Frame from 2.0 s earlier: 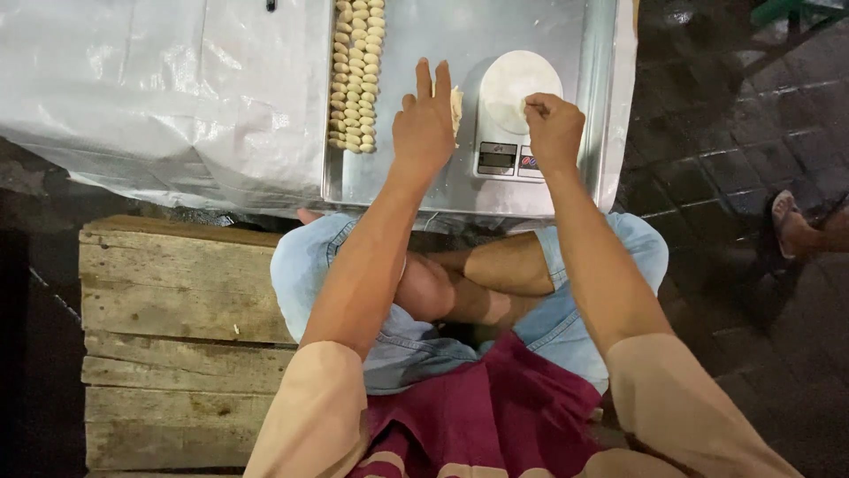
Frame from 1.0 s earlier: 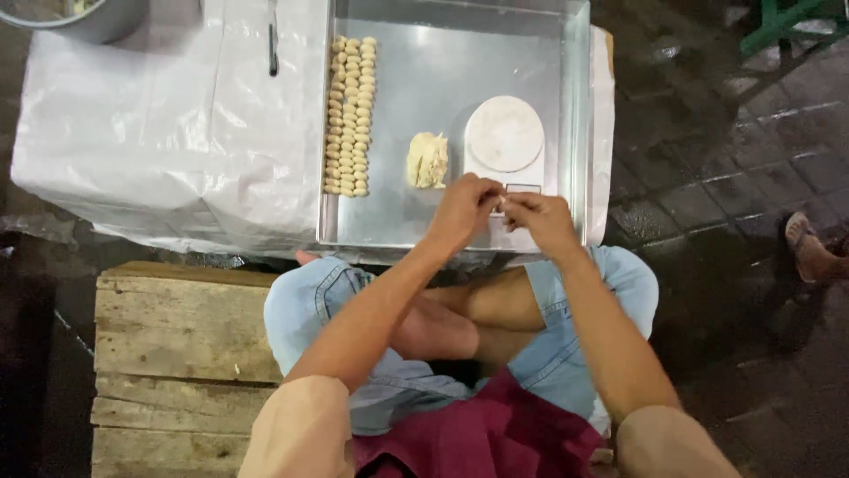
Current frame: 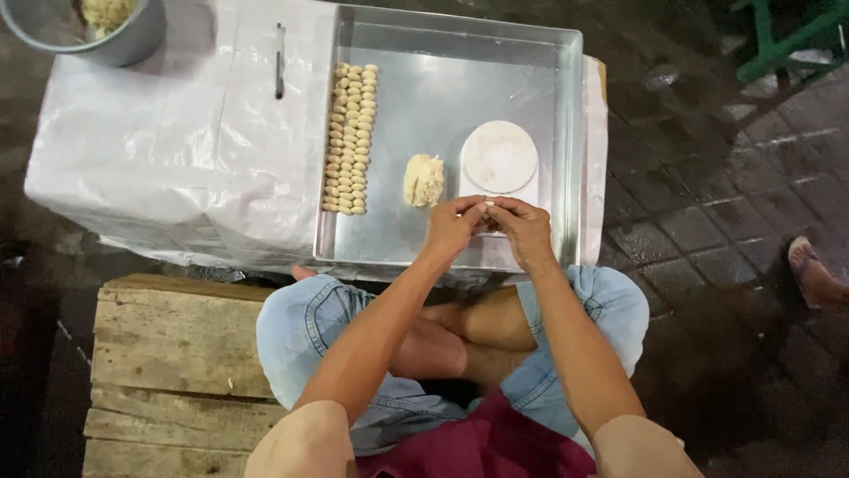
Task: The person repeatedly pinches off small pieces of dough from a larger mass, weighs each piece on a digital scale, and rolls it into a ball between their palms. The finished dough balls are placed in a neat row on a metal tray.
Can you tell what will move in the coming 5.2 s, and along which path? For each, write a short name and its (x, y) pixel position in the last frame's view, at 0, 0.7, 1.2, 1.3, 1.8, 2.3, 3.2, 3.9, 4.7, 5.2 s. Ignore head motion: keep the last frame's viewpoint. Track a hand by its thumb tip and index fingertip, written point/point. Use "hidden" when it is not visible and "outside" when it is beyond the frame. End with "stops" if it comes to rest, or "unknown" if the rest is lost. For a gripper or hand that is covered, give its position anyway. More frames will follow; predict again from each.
left hand: (485, 205)/(485, 201) (485, 201)/(488, 210) (483, 202)/(482, 205) (484, 200)/(483, 206) (481, 207)/(482, 208) (498, 192)/(526, 218) (460, 189)/(513, 192) (484, 204)/(516, 200) (489, 209)/(519, 205) (475, 177)/(502, 170)
right hand: (488, 207)/(491, 199) (481, 213)/(487, 202) (489, 207)/(490, 199) (488, 208)/(491, 199) (478, 218)/(485, 194) (493, 242)/(494, 162) (467, 234)/(495, 162) (486, 243)/(511, 159) (495, 229)/(522, 157) (480, 230)/(496, 166)

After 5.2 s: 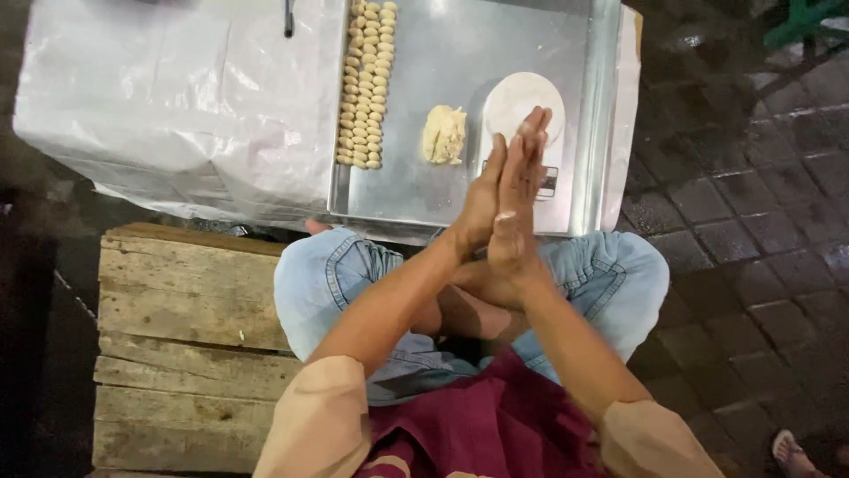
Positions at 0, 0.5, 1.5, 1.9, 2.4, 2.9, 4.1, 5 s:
left hand: (519, 127)/(540, 123) (500, 145)/(552, 157) (374, 139)/(378, 141) (375, 153)/(393, 156) (372, 144)/(385, 147) (379, 101)/(389, 100) unknown
right hand: (520, 185)/(538, 116) (540, 160)/(568, 105) (591, 168)/(562, 171) (573, 166)/(554, 174) (566, 169)/(555, 174) (558, 174)/(549, 180) (551, 170)/(547, 173) (516, 198)/(518, 190)

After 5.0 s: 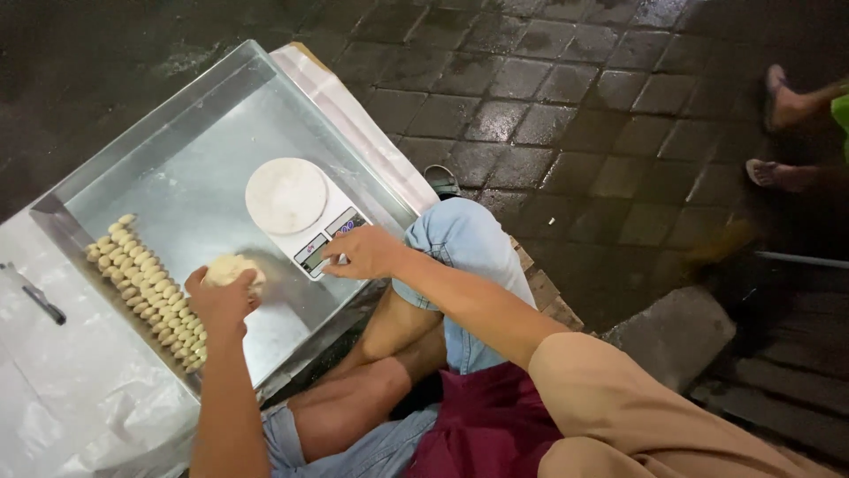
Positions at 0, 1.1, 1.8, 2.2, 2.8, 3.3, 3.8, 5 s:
large lump of dough: (233, 275) (284, 278) (250, 268) stops
small dough ball: hidden hidden (316, 247) (305, 213) (291, 195) (309, 239) (307, 238) (302, 242)
left hand: (252, 269)/(204, 270) (313, 265)/(259, 282) (271, 262)/(216, 273) (269, 276)/(205, 258) (270, 251)/(227, 233) (305, 244)/(304, 239) (299, 239)/(299, 234) (294, 243)/(304, 241)
right hand: (324, 269)/(323, 258) (318, 273)/(310, 262) (319, 248)/(315, 237) (310, 213)/(303, 202) (291, 206)/(288, 193) (315, 246)/(311, 233) (311, 238)/(309, 228) (301, 249)/(297, 234)

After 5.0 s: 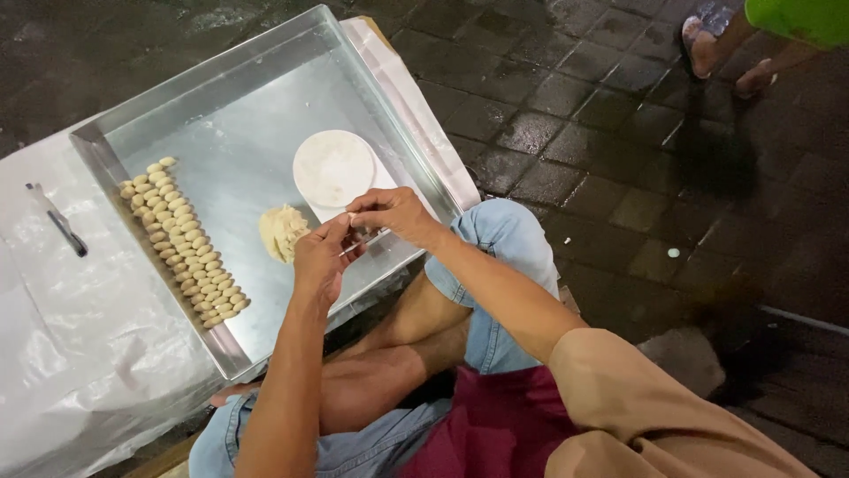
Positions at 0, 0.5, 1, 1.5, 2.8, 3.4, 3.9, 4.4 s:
left hand: (344, 216)/(352, 216) (340, 214)/(350, 221) (359, 223)/(364, 215) (307, 240)/(367, 212) (302, 288)/(313, 225) (325, 260)/(362, 229) (283, 264)/(304, 210) (314, 234)/(345, 212)
right hand: (351, 223)/(349, 208) (356, 220)/(354, 212) (355, 218)/(348, 193) (339, 260)/(321, 167) (340, 230)/(299, 199) (318, 294)/(294, 196) (314, 281)/(285, 205) (319, 233)/(309, 169)

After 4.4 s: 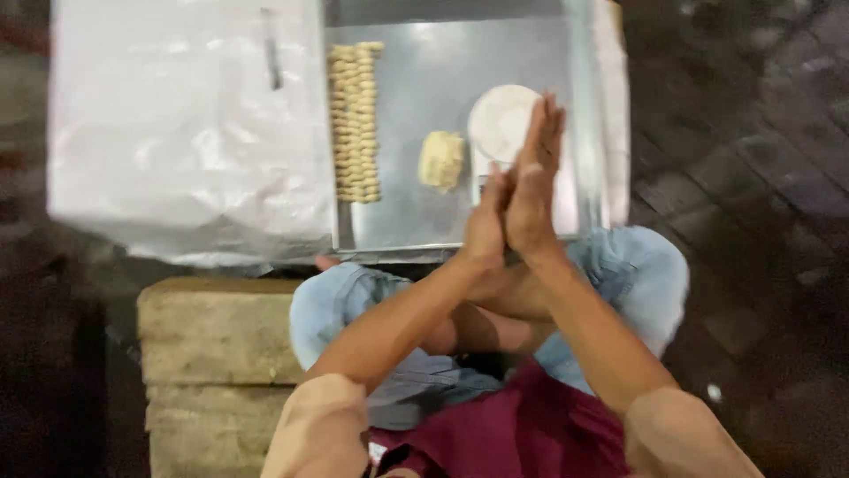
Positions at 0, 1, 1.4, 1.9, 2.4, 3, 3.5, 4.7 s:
large lump of dough: (442, 159) (442, 159) (442, 159) (442, 159) (442, 159) (442, 159) (439, 157) (426, 165)
small dough ball: hidden (537, 120) (441, 88) (381, 59) stops
left hand: (496, 169)/(523, 166) (287, 104)/(319, 77) (217, 118)/(235, 94) (215, 120)/(231, 97) (219, 119)/(236, 96) (224, 119)/(241, 96) (247, 108)/(264, 90) (276, 98)/(300, 87)
right hand: (521, 168)/(545, 108) (542, 122)/(545, 114) (441, 93)/(446, 84) (392, 61)/(386, 51) (397, 60)/(392, 59) (395, 76)/(401, 63) (428, 171)/(432, 139) (425, 163)/(426, 159)

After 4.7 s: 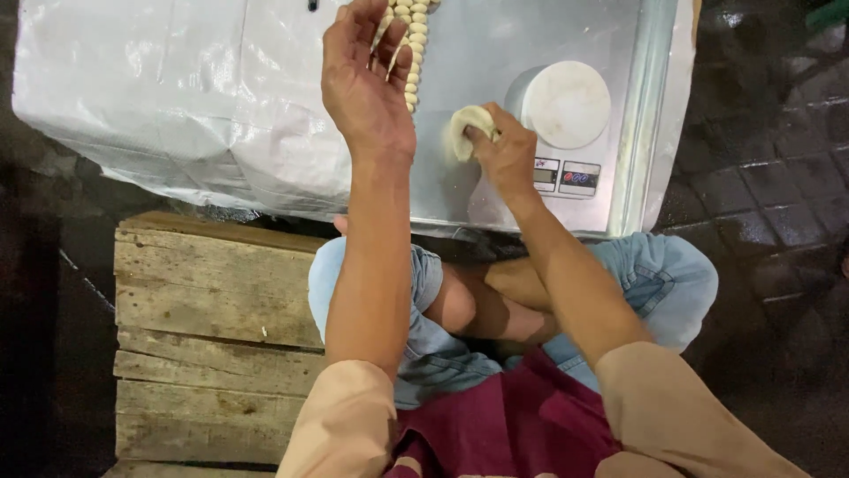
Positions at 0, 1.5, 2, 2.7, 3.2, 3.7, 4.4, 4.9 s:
large lump of dough: (471, 131) (503, 154) (509, 138) (547, 101) (565, 85) (565, 85) (565, 85) (518, 114)
small dough piece: hidden hidden (505, 142) (559, 115) (558, 110) (555, 101) (573, 100) (575, 95)
left hand: (342, 17)/(370, 8) (479, 171)/(491, 132) (482, 158)/(490, 120) (519, 124)/(506, 75) (542, 116)/(545, 105) (532, 109)/(543, 93) (490, 100)/(488, 77) (488, 121)/(481, 116)
right hand: (469, 129)/(472, 125) (497, 167)/(505, 154) (500, 151)/(504, 145) (556, 120)/(555, 109) (550, 115)/(550, 114) (551, 114)/(554, 104) (573, 103)/(575, 99) (511, 120)/(503, 116)

